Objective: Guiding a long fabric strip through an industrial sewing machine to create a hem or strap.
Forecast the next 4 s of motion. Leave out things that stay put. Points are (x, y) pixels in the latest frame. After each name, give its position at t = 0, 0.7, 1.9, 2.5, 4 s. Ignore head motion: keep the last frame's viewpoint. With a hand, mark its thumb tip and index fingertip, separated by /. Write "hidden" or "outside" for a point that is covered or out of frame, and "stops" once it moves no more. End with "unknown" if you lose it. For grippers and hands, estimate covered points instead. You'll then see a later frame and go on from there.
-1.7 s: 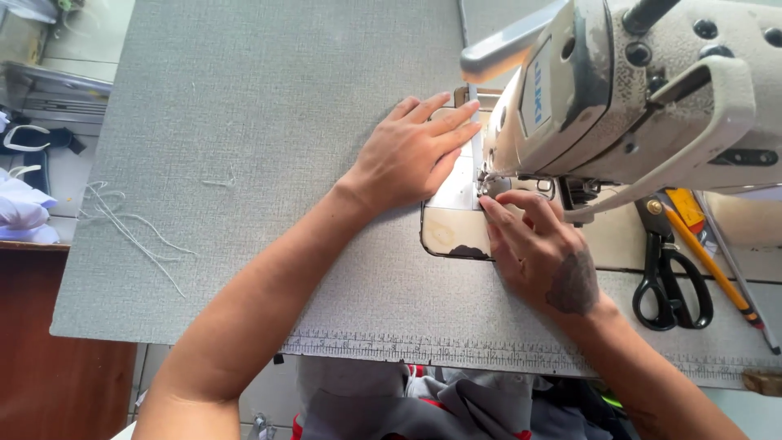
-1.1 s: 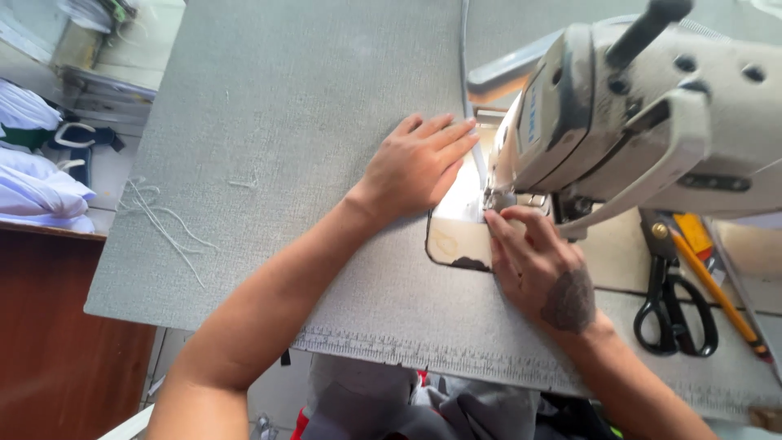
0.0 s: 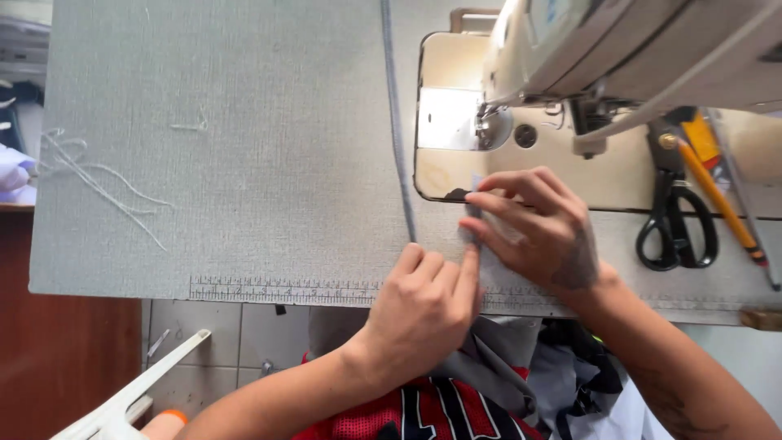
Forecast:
long narrow grey fabric strip: (400, 159) (390, 95) (413, 224) (415, 225) (452, 247)
left hand: (485, 284)/(477, 245) (470, 153)/(468, 141) (471, 119)/(463, 106) (458, 108)/(448, 118) (475, 142)/(476, 132)
right hand: (459, 220)/(471, 203) (476, 190)/(478, 179) (462, 201)/(471, 193) (465, 197)/(472, 189) (462, 191)/(477, 164)

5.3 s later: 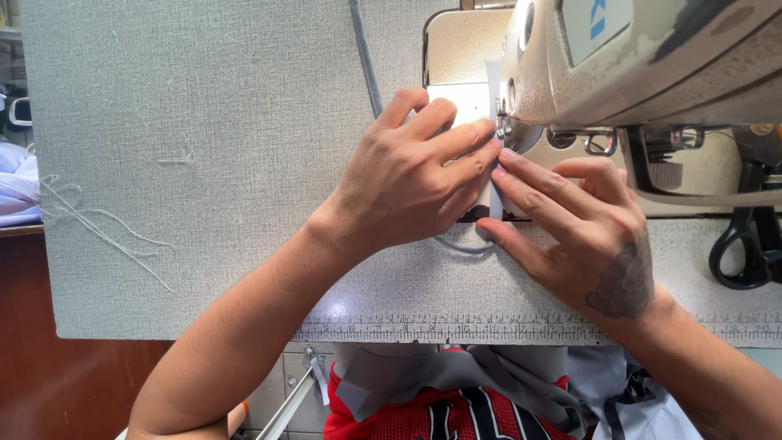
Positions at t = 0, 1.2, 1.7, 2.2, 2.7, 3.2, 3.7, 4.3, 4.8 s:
long narrow grey fabric strip: (470, 249) (508, 355) (510, 356) (500, 315) (502, 306) (502, 296) stops
left hand: (487, 159)/(492, 146) (472, 186)/(460, 184) (288, 147)/(304, 92) (483, 203)/(500, 184) (486, 195)/(500, 175) (487, 187)/(500, 167) stops
right hand: (477, 216)/(498, 174) (482, 247)/(496, 217) (479, 249)/(499, 221) (478, 252)/(498, 220) (481, 246)/(496, 210) (481, 240)/(496, 203) (478, 252)/(496, 203) (479, 247)/(495, 201) (480, 244)/(494, 200)

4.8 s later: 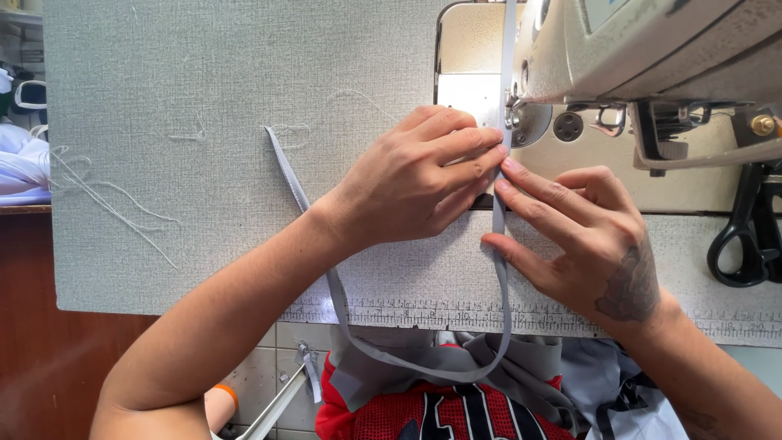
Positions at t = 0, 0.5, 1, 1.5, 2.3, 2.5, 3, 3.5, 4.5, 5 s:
long narrow grey fabric strip: (502, 275) (500, 271) (502, 267) (506, 265) (498, 229) (500, 223) (502, 214) (496, 207) (478, 122) (478, 108)
right hand: (482, 230)/(497, 186) (481, 233)/(497, 185) (483, 230)/(499, 184) (486, 227)/(502, 180) (481, 232)/(498, 181) (484, 229)/(500, 181) (486, 224)/(500, 184) (481, 226)/(497, 180) (476, 233)/(483, 194) (477, 228)/(484, 188)

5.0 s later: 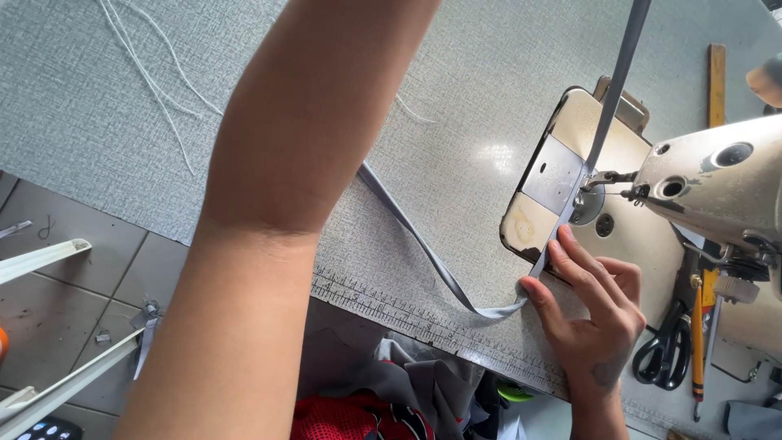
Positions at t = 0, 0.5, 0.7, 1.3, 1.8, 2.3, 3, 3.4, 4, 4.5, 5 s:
long narrow grey fabric strip: (583, 181) (607, 190) (600, 202) (579, 254) (582, 255) (582, 250) (582, 250) (584, 251) (585, 246) (591, 235) (595, 227)
right hand: (520, 276)/(552, 247) (527, 282)/(562, 250) (533, 286)/(569, 254) (526, 331)/(550, 313) (529, 331)/(548, 313) (530, 321)/(553, 300) (536, 311)/(557, 296) stops

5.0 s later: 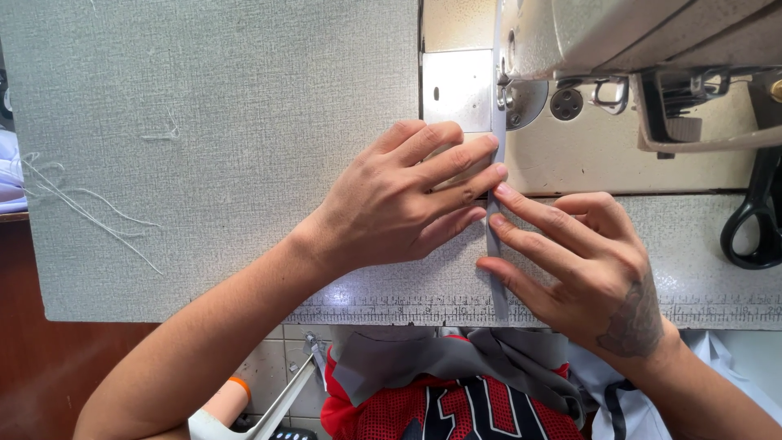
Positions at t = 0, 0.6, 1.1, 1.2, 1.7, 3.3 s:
long narrow grey fabric strip: (499, 125) (496, 114) (495, 95) (495, 87) (492, 68) (463, 28)
left hand: (487, 209)/(500, 168) (486, 209)/(496, 167) (484, 209)/(491, 154) (481, 206)/(492, 151) (473, 192)/(488, 147) outside/(390, 8)
right hand: (478, 255)/(492, 224) (479, 254)/(490, 227) (473, 241)/(488, 195) (474, 236)/(490, 185) (476, 221)/(492, 167) (471, 210)/(476, 172)

